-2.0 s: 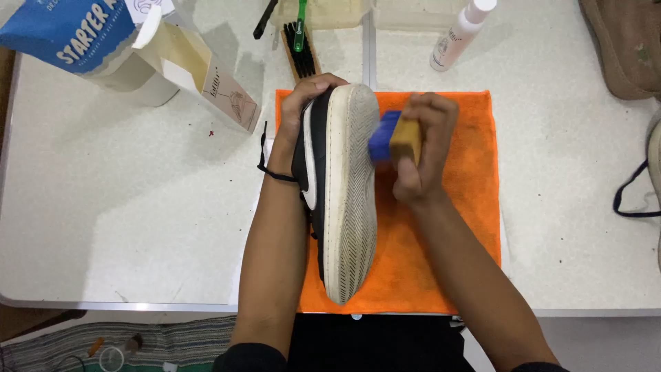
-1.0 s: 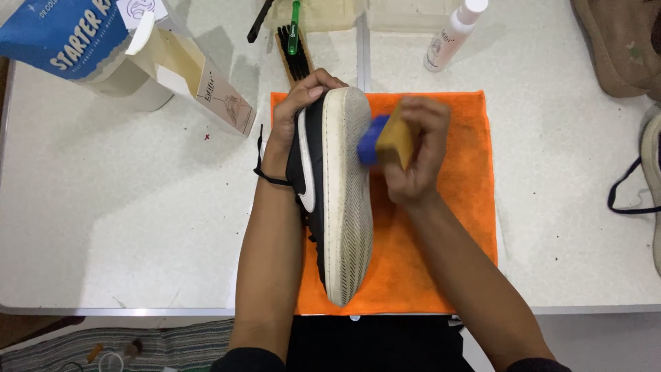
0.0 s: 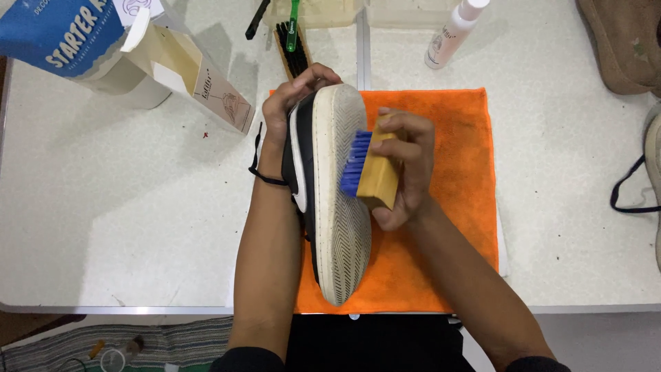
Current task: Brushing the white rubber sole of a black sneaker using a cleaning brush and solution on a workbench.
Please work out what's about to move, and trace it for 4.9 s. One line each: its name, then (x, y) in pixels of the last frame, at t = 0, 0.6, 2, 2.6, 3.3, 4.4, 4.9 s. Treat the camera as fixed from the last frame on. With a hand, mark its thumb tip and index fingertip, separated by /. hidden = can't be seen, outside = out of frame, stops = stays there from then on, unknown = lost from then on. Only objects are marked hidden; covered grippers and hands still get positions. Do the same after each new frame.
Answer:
wooden brush with blue bristles: (373, 163) (372, 159) (385, 104) (390, 110) (378, 124) (387, 115) (390, 107)
left hand: (302, 83)/(337, 84) (304, 79)/(341, 76) (314, 78)/(351, 77) (310, 78)/(347, 76) (313, 77)/(345, 77) (326, 78)/(356, 80) (319, 79)/(353, 77)
right hand: (376, 211)/(376, 150) (373, 193)/(376, 141) (402, 123)/(391, 73) (393, 121)/(400, 83) (388, 156)/(390, 94) (398, 144)/(398, 87) (392, 136)/(404, 80)

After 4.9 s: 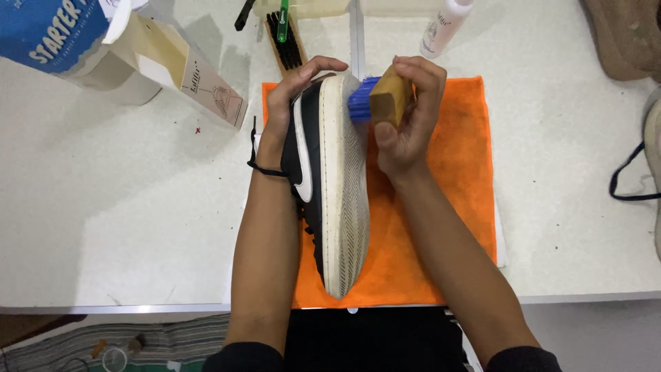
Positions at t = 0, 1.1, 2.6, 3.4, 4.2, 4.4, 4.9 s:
wooden brush with blue bristles: (383, 98) (388, 94) (379, 115) (382, 105) (388, 105) (391, 96) (389, 101)
left hand: (310, 71)/(346, 68) (327, 78)/(337, 76) (318, 81)/(337, 75) (324, 78)/(340, 77) (323, 70)/(340, 78) stops
right hand: (385, 128)/(397, 69) (396, 99)/(397, 71) (390, 144)/(385, 92) (397, 130)/(390, 76) (401, 120)/(394, 77) (399, 100)/(398, 72) (408, 113)/(394, 74)

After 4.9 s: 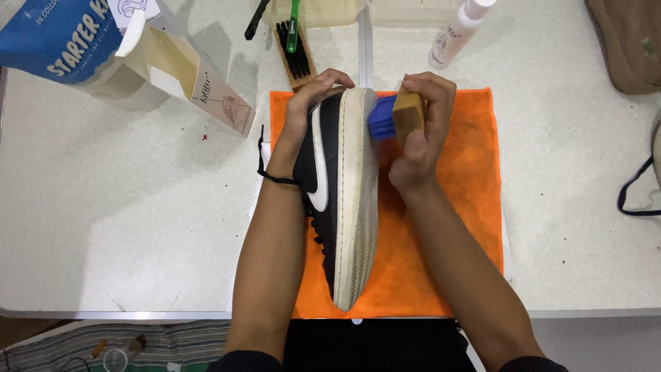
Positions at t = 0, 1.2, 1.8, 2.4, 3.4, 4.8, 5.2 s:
wooden brush with blue bristles: (400, 117) (394, 118) (402, 110) (400, 108) (401, 106) (421, 100) (414, 103)
right hand: (420, 130)/(405, 88) (406, 148)/(403, 88) (407, 132)/(408, 81) (403, 122)/(407, 77) (394, 126)/(414, 82) (420, 118)/(454, 91) (409, 128)/(418, 88)

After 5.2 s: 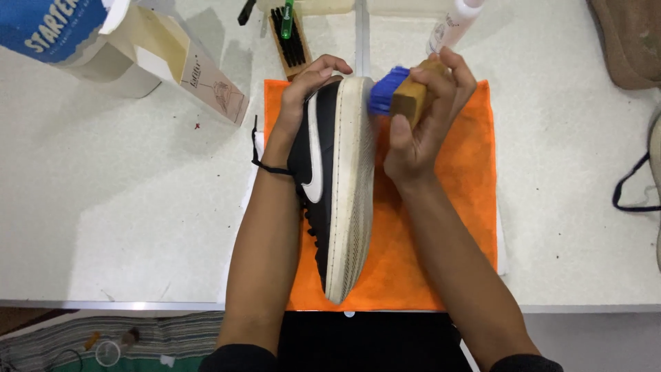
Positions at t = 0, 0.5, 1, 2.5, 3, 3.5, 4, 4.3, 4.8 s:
wooden brush with blue bristles: (407, 91) (394, 101) (397, 97) (397, 101) (400, 95) (417, 90) (404, 101) (404, 92) (402, 93)
right hand: (401, 116)/(412, 75) (384, 110)/(402, 78) (402, 110)/(408, 70) (399, 122)/(425, 76) (405, 110)/(416, 68) (434, 109)/(437, 67) (416, 135)/(425, 69) (417, 108)/(418, 65) (412, 101)/(415, 65)

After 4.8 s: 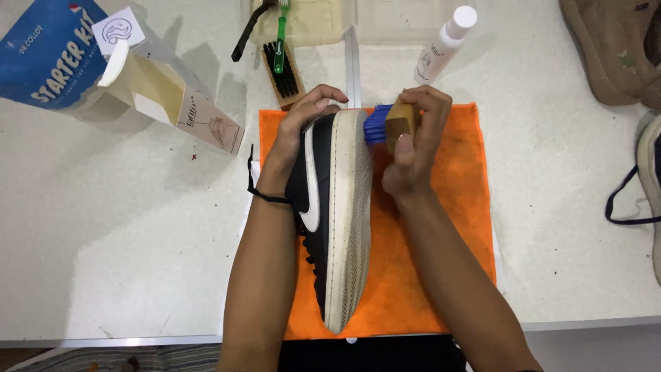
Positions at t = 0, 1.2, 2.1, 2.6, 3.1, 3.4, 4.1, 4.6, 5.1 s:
wooden brush with blue bristles: (393, 125) (391, 134) (392, 125) (391, 129) (390, 136) (378, 139) (375, 151) (376, 149) (385, 133)
left hand: (324, 103)/(343, 97) (311, 105)/(337, 99) (313, 99)/(336, 101) (309, 101)/(337, 95) (310, 102)/(337, 94) (315, 102)/(340, 94) (311, 100)/(336, 101) (313, 105)/(334, 98) (317, 98)/(337, 100)
right hand: (402, 134)/(404, 97) (372, 173)/(409, 116) (382, 149)/(420, 111) (384, 166)/(424, 117) (382, 151)/(405, 116) (369, 171)/(389, 116) (379, 155)/(378, 117) (386, 198)/(390, 116) (380, 165)/(426, 112)

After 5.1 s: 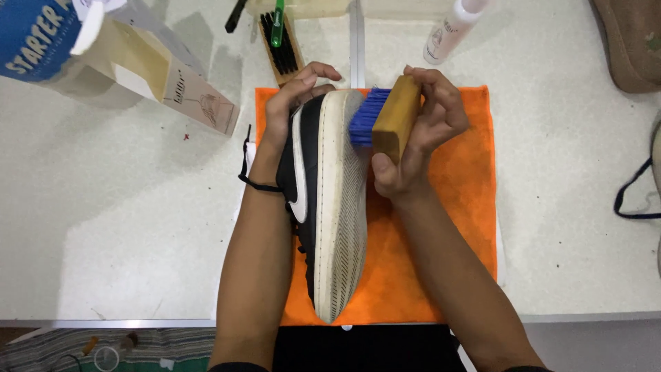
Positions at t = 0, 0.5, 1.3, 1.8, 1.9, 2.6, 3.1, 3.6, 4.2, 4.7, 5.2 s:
wooden brush with blue bristles: (386, 118) (388, 117) (379, 120) (382, 117) (387, 108) (395, 100) (395, 94) (385, 113) (391, 105) stops
left hand: (315, 78)/(336, 80) (321, 79)/(339, 86) (320, 78)/(338, 82) (322, 78)/(342, 88) (317, 79)/(339, 90) (323, 75)/(333, 94) (327, 75)/(339, 94) (322, 76)/(338, 94) (323, 77)/(338, 94) (322, 79)/(339, 94) (324, 79)/(332, 97)
right hand: (380, 152)/(433, 95) (396, 149)/(418, 90) (383, 158)/(393, 83) (378, 165)/(407, 86) (382, 133)/(408, 75) (403, 108)/(409, 68) (407, 111)/(410, 59) (384, 140)/(400, 81) (395, 131)/(407, 71) (391, 136)/(407, 71) (396, 127)/(407, 70)

